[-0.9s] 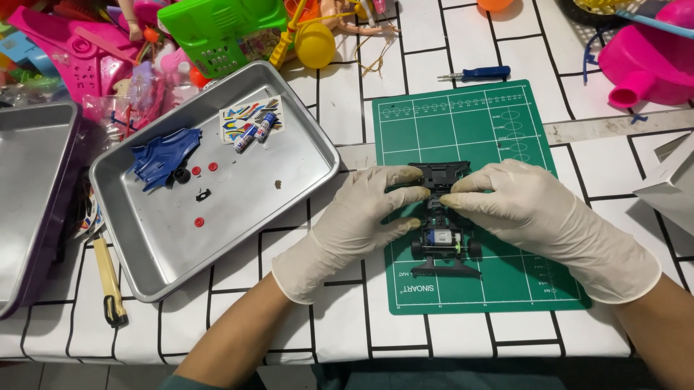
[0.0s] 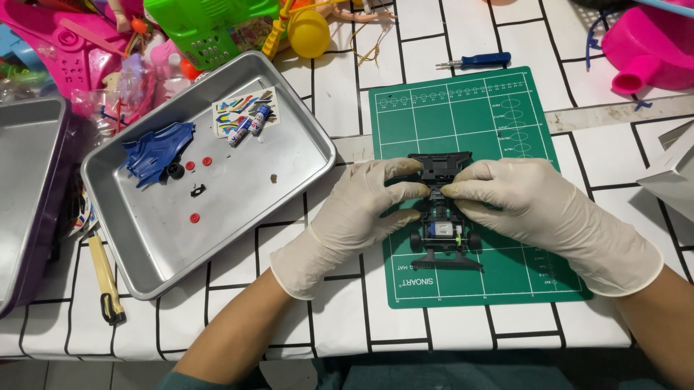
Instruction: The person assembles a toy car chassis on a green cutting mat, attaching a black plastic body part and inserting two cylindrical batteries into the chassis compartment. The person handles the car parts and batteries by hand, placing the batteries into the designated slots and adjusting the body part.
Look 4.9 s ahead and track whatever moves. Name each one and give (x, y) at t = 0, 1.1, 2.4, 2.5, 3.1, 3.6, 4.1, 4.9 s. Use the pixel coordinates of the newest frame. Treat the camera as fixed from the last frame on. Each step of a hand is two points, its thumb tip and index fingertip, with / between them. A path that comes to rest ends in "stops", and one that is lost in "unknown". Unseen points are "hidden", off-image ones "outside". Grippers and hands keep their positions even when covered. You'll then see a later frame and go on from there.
left hand: (419, 213)/(428, 188) (421, 210)/(431, 191) (405, 206)/(436, 196) (405, 193)/(436, 188) (397, 191)/(439, 187) (408, 203)/(437, 195) (418, 190)/(428, 177) (381, 154)/(357, 104)
right hand: (455, 199)/(447, 191) (463, 201)/(455, 195) (458, 195)/(452, 188) (462, 191)/(453, 182) (461, 193)/(452, 183) (463, 203)/(453, 192) (470, 189)/(458, 172) (476, 197)/(460, 131)

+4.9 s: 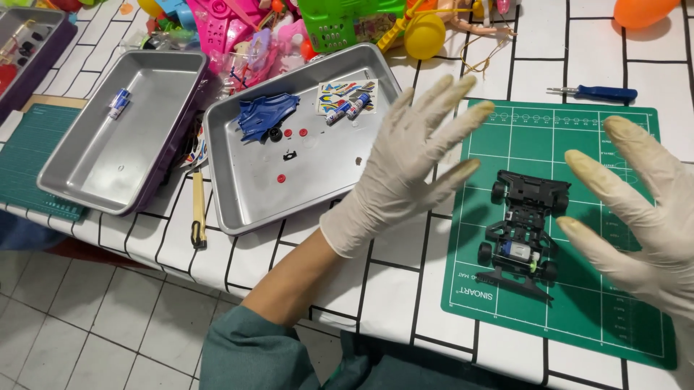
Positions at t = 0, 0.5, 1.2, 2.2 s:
blue toy car body shell: (266, 115) (272, 105) (273, 104) (522, 175)
left hand: (478, 159)/(479, 104) (281, 117)/(282, 102) (268, 113)/(274, 98) (510, 156)/(518, 141)
right hand: (568, 224)/(574, 152) (566, 223)/(609, 136) (569, 218)/(634, 127) (552, 239)/(613, 154)

